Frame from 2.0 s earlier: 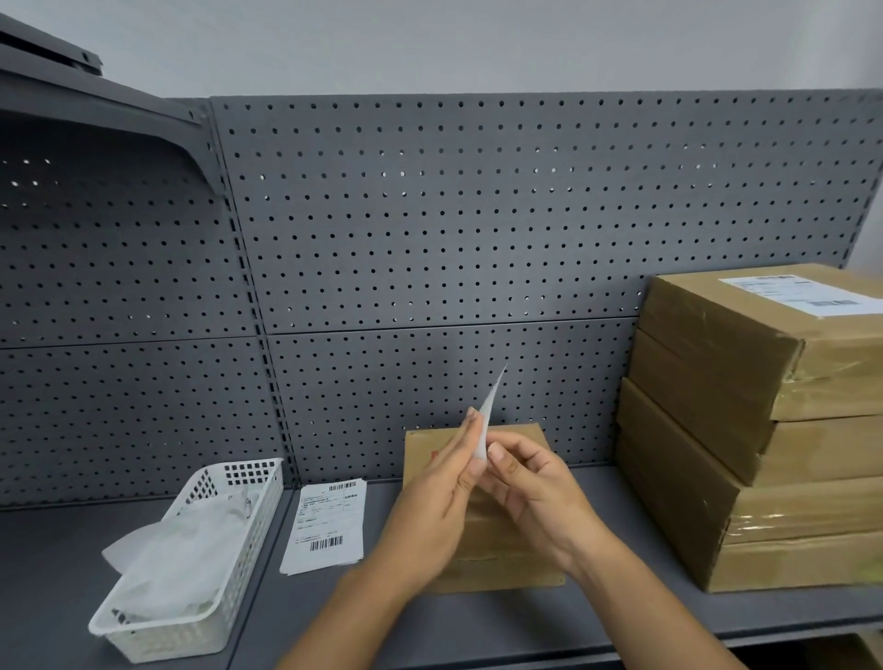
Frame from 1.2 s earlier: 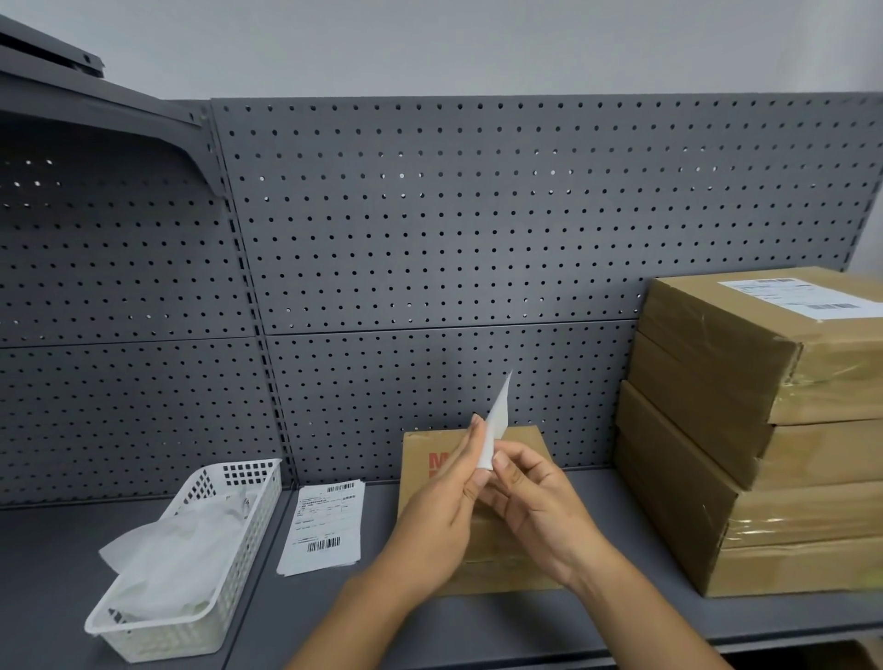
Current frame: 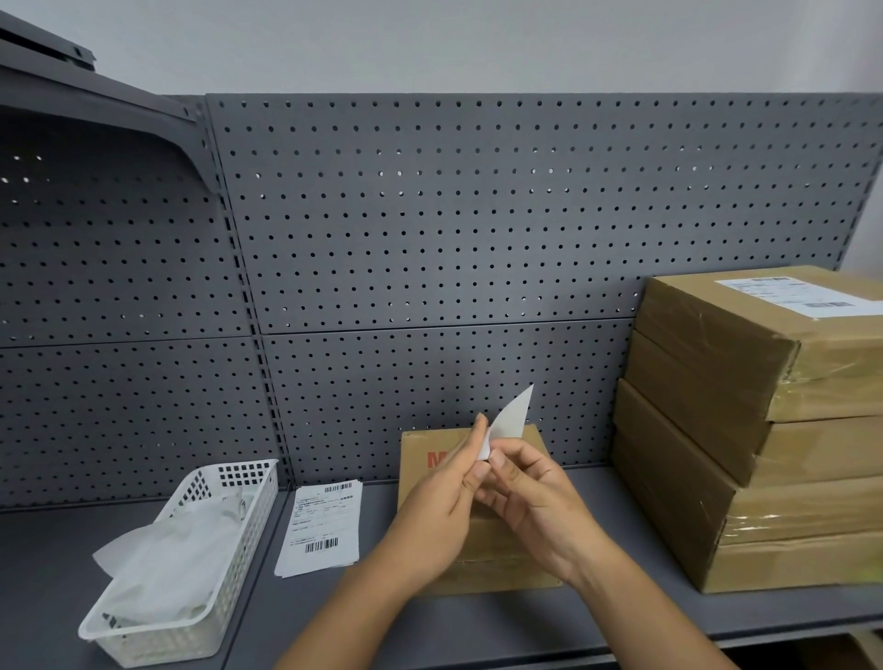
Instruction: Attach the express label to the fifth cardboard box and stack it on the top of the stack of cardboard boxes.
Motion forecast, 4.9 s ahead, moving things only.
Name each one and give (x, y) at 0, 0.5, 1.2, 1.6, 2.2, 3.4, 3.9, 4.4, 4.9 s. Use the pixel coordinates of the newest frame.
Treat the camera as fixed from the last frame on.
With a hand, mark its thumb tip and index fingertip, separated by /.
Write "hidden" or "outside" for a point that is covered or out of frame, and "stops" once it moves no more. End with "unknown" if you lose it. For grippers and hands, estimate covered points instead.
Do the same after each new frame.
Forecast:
white express shipping label: (509, 420) (513, 422) (486, 439) (485, 410) (489, 418) (475, 408) (484, 417) (499, 461) (498, 470)
left hand: (483, 461)/(491, 413) (488, 462)/(495, 414) (459, 422)/(445, 399) (476, 419)/(493, 419) (467, 411)/(501, 419) (470, 417)/(498, 421) (473, 424)/(500, 426) stops
right hand: (488, 455)/(479, 453) (490, 452)/(487, 456) (508, 434)/(507, 437) (490, 444)/(487, 425) (492, 447)/(490, 415) (490, 427)/(480, 425) (495, 425)/(485, 427) (494, 430)/(485, 426) (497, 432)/(482, 430)

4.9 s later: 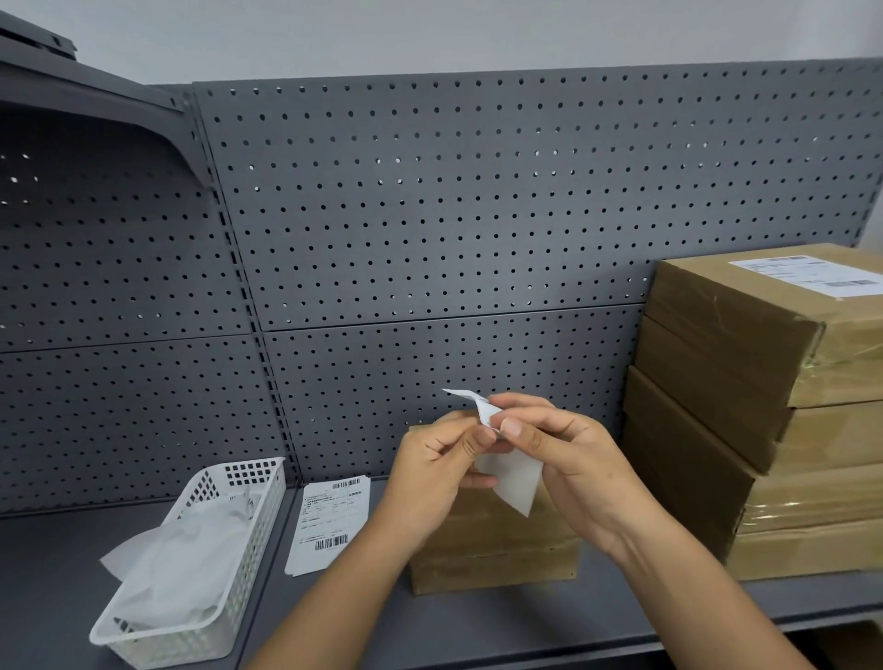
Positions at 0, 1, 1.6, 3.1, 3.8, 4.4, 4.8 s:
white express shipping label: (509, 466) (509, 468) (512, 474) (513, 481) (497, 433) (512, 430) (537, 422)
left hand: (486, 424)/(505, 419) (482, 430)/(503, 432) (484, 437)/(503, 434) (487, 437)/(507, 437) (486, 437)/(515, 440) (467, 438)/(485, 437) (463, 438)/(478, 439)
right hand: (507, 426)/(491, 424) (504, 430)/(488, 431) (508, 436)/(491, 439) (509, 441)/(497, 447) (514, 443)/(502, 456) (539, 417)/(518, 428) (590, 399)/(533, 398)

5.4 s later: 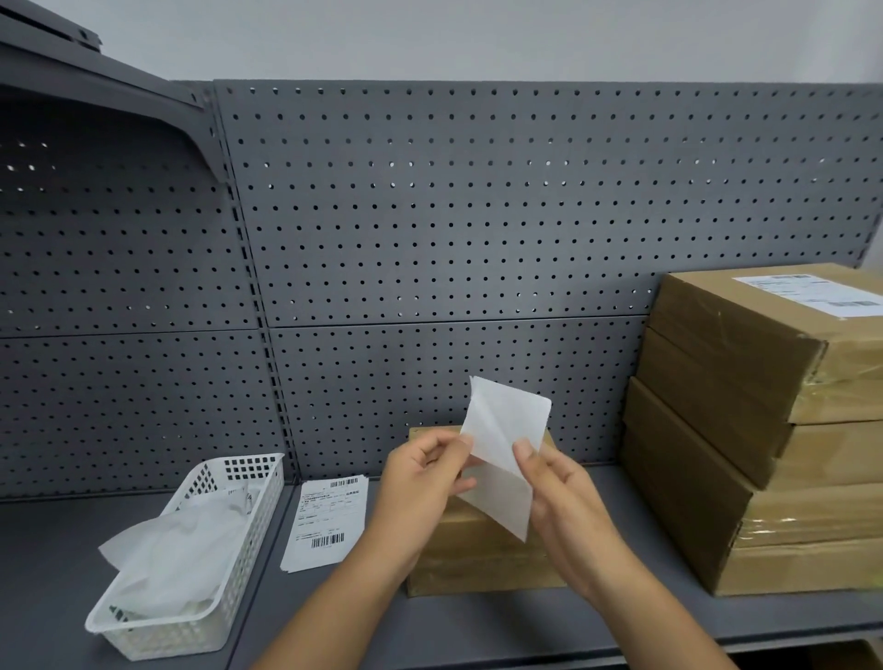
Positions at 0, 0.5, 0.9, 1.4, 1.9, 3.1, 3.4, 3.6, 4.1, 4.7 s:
white express shipping label: (513, 435) (544, 446) (533, 448) (475, 454) (491, 463) (414, 494) (433, 479) (451, 479) (492, 463) (486, 449)
translucent label backing paper: (483, 449) (432, 452) (309, 452) (206, 525) (206, 540) hidden hidden hidden hidden hidden
left hand: (465, 438)/(480, 441) (382, 443)/(403, 430) (292, 446)/(288, 430) (231, 529)/(232, 564) (193, 554)/(203, 566) (399, 454)/(432, 467) (409, 469)/(413, 460) (428, 471)/(431, 459) (456, 462)/(434, 404) (460, 470)/(460, 452)
right hand: (515, 438)/(486, 435) (574, 444)/(549, 432) (569, 442)/(544, 429) (507, 438)/(483, 434) (522, 443)/(499, 439) (458, 515)/(420, 504) (496, 488)/(483, 454) (489, 492)/(497, 431) (530, 499)/(522, 454) (518, 475)/(508, 429)

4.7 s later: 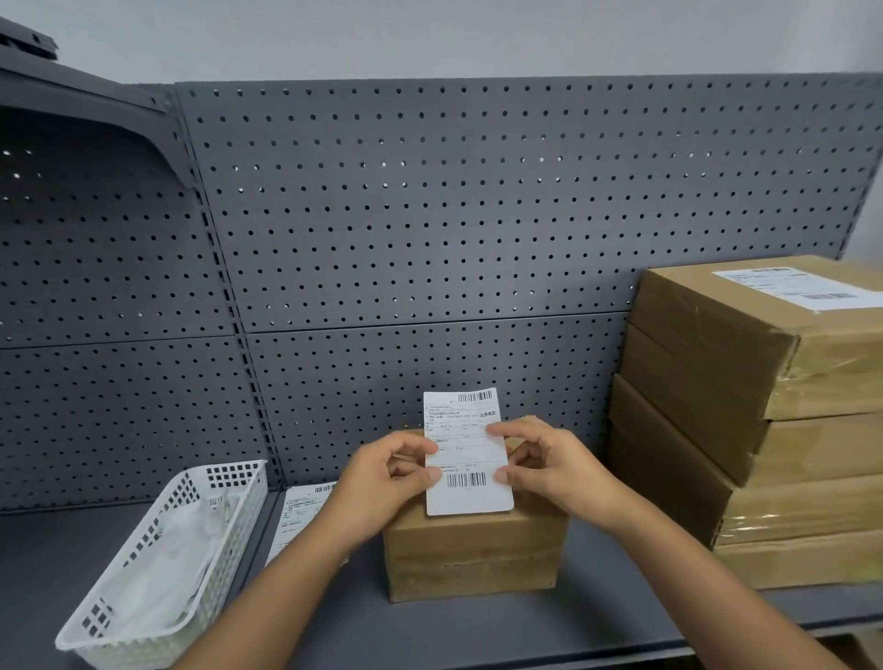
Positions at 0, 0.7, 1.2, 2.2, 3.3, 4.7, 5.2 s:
white express shipping label: (465, 452) (467, 457) (467, 461) (465, 467) stops
left hand: (438, 474)/(438, 456) (444, 497)/(445, 471) (446, 501)/(445, 467) (453, 472)/(442, 425) (450, 448)/(422, 455) (448, 439)/(437, 415) (461, 462)/(461, 462)
right hand: (498, 477)/(488, 431) (494, 497)/(486, 443) (500, 513)/(492, 444) (483, 471)/(490, 412) (483, 442)/(501, 440) (490, 432)/(481, 430) (487, 462)/(475, 470)

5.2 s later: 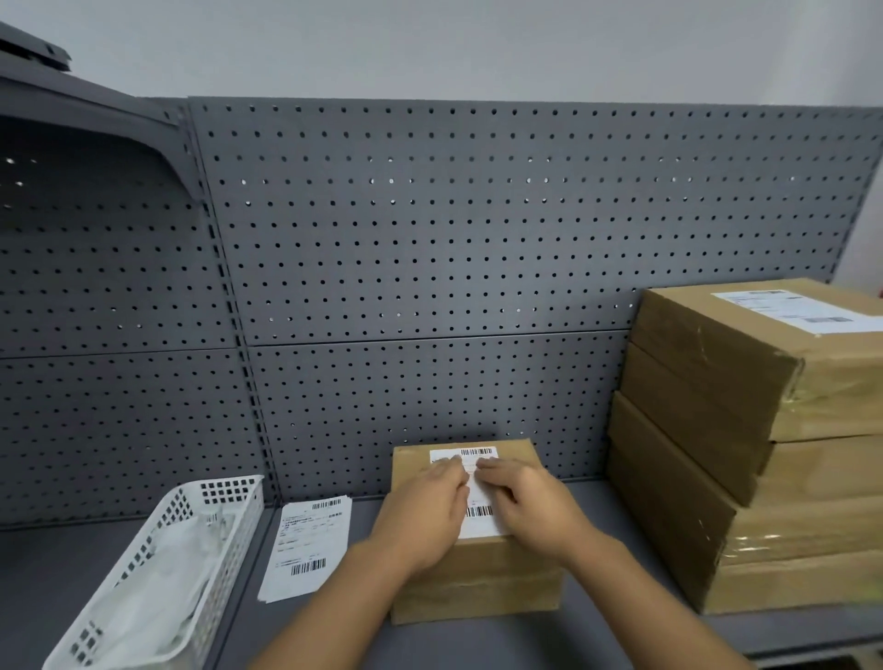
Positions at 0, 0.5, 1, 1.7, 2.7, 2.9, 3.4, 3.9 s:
white express shipping label: (469, 489) (468, 490) (468, 490) (471, 496) (510, 373) (553, 294) (814, 148) outside
small cardboard box with red lettering: (475, 536) (475, 536) (475, 536) (472, 538) (513, 432) (557, 362) (809, 242) (878, 253)
left hand: (465, 479)/(465, 479) (462, 513)/(452, 513) (444, 518)/(453, 512) (405, 509)/(415, 492) (416, 390)/(460, 399) (450, 320)/(490, 328) (688, 181)/(726, 198) (813, 173)/(787, 201)
right hand: (491, 480)/(478, 487) (501, 515)/(469, 506) (551, 524)/(514, 516) (541, 513)/(521, 519) (603, 373)/(584, 401) (665, 285)/(646, 318) outside outside

